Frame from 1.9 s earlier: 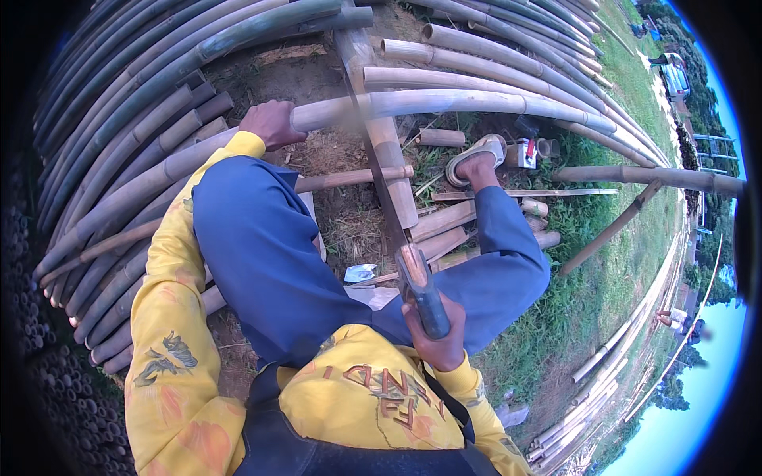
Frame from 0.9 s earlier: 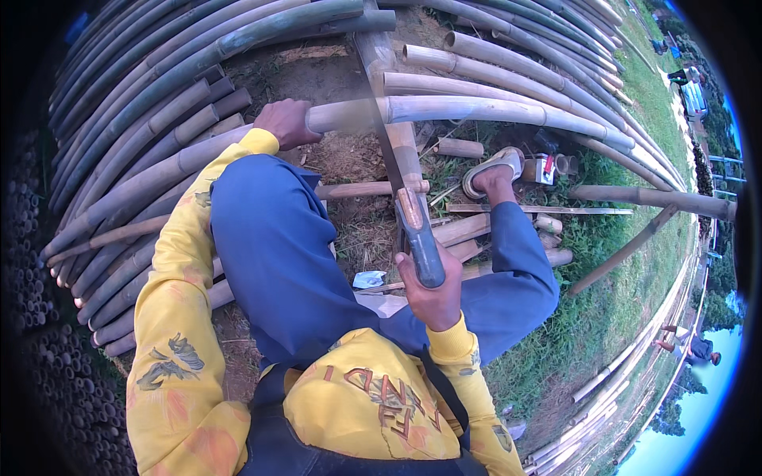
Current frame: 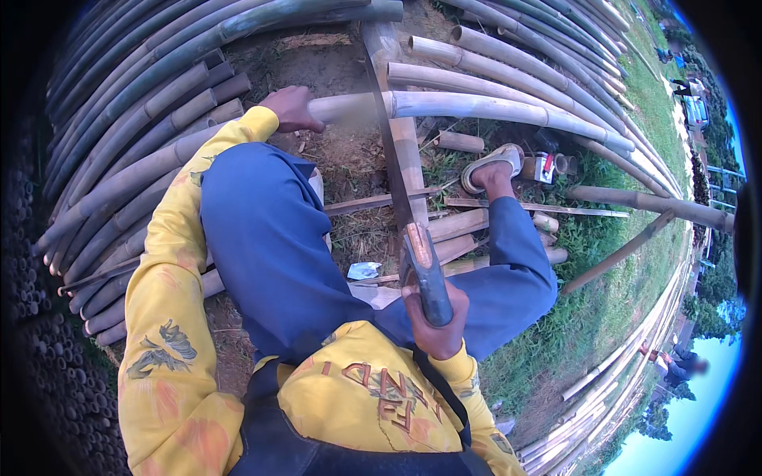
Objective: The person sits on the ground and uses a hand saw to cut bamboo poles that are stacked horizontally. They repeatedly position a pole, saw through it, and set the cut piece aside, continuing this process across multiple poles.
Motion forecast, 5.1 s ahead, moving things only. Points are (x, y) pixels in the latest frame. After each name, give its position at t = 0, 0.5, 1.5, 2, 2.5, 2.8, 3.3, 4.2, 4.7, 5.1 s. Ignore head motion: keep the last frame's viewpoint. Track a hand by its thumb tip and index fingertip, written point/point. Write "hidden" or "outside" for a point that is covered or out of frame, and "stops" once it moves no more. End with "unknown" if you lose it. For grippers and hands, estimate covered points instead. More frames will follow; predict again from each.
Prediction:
hand saw: (405, 220) (406, 189) (401, 211) (409, 235) (410, 193) (421, 226) (410, 172) (397, 151) (399, 173) (417, 184)
long pale bamboo pole: (329, 109) (324, 106) (318, 102) (332, 95) (343, 95) (347, 74) (336, 83) (356, 104) (337, 95) (355, 94)
left hand: (317, 130)/(307, 113) (314, 126)/(302, 110) (302, 123)/(293, 102) (319, 117)/(312, 95) (326, 111)/(320, 91) (327, 89)/(318, 71) (315, 101)/(311, 77) (323, 132)/(325, 109) (313, 120)/(312, 93) (325, 122)/(327, 95)
right hand: (403, 292)/(411, 281) (407, 273)/(413, 264) (403, 285)/(409, 273) (414, 314)/(423, 290) (410, 277)/(414, 257) (422, 304)/(433, 281) (417, 254)/(422, 246) (414, 244)/(422, 250) (408, 262)/(413, 253) (422, 282)/(425, 276)

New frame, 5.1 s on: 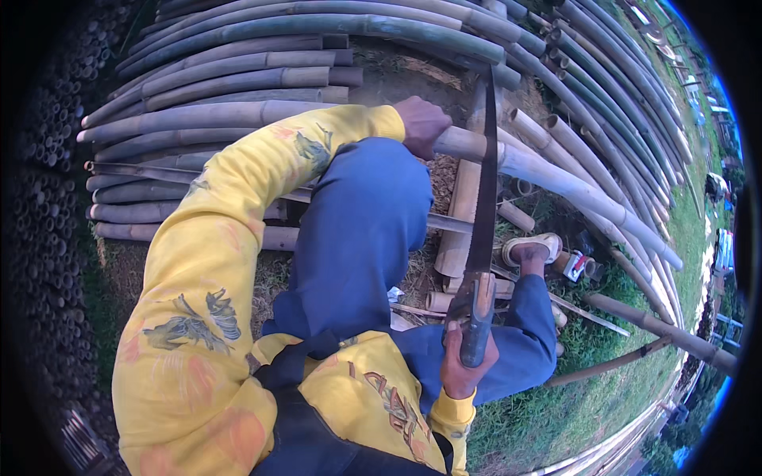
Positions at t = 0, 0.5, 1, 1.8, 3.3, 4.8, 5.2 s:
hand saw: (482, 238) (472, 224) (479, 202) (463, 275) (464, 277) (468, 258) (458, 273)
long pale bamboo pole: (457, 142) (448, 137) (443, 153) (432, 141) (438, 148) (436, 163) (427, 147)
left hand: (423, 153)/(433, 131) (418, 147)/(427, 128) (418, 164)/(426, 142) (411, 156)/(419, 133) (413, 161)/(423, 141) (411, 179)/(422, 156) (405, 163)/(415, 142)
right hand: (451, 321)/(457, 316) (448, 311)/(453, 312) (450, 289)/(462, 270) (441, 341)/(452, 331) (441, 337)/(452, 327) (444, 328)/(451, 318) (436, 339)/(446, 327)

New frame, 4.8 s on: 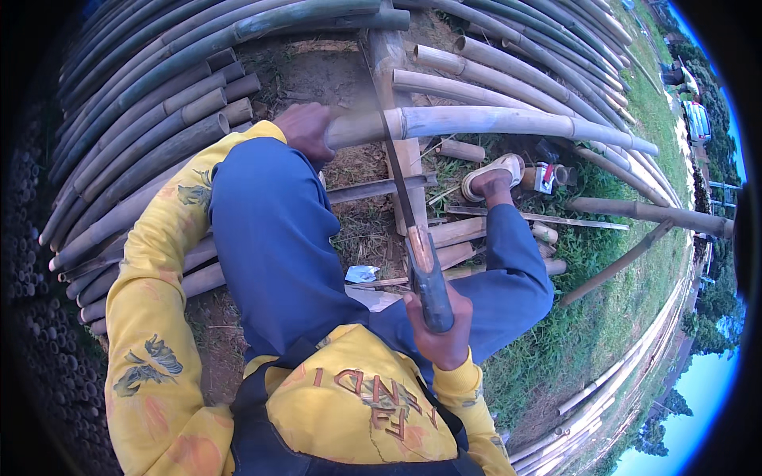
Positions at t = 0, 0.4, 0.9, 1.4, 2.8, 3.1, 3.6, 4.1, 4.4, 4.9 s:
hand saw: (407, 214) (404, 233) (416, 241) (409, 178) (401, 213) (389, 138) (378, 146) (411, 230) (389, 177) (388, 181)
long pale bamboo pole: (348, 131) (333, 120) (344, 135) (351, 114) (343, 130) (353, 131) (344, 139) (349, 142) (343, 143) (343, 140)
left hand: (327, 158)/(332, 131) (316, 145)/(321, 120) (327, 157)/(326, 139) (331, 141)/(331, 125) (321, 150)/(324, 124) (329, 147)/(330, 123) (330, 159)/(327, 136) (334, 161)/(334, 141) stops
right hand: (410, 295)/(414, 283) (408, 309)/(413, 293) (421, 311)/(429, 309) (412, 270)/(419, 258) (404, 278)/(410, 265) (385, 198)/(393, 200) (374, 205)/(381, 206) (411, 304)/(420, 298) (392, 255)/(399, 247) (391, 252)/(396, 243)

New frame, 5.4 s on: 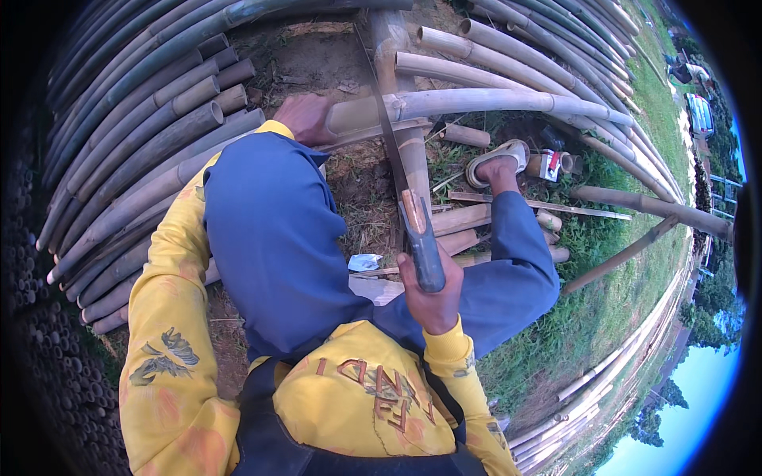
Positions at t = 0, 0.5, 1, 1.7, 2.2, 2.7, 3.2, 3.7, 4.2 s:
hand saw: (401, 184) (406, 195) (409, 209) (411, 181) (401, 165) (514, 250) (499, 344) hidden hidden
long pale bamboo pole: (345, 117) (352, 119) (351, 112) (357, 111) (350, 108) (213, 120) (320, 78) (180, 143) (215, 126)
thin split bamboo stick: (141, 237) (141, 237) (141, 237) (141, 237) (141, 237) (141, 237) (141, 237) (141, 237) (187, 184)
left hand: (341, 142)/(341, 117) (338, 139)/(341, 112) (333, 135)/(334, 106) (340, 129)/(341, 102) (342, 130)/(339, 104) (325, 96)/(322, 66) (318, 90)/(314, 63) (242, 98)/(248, 93) (188, 182)/(188, 179)
right hand: (405, 260)/(412, 250) (406, 269)/(412, 260) (405, 277)/(411, 267) (410, 264)/(418, 253) (406, 244)/(412, 240) (494, 358)/(507, 348) (460, 355)/(468, 361) (533, 320)/(541, 312) (354, 99)/(348, 56)

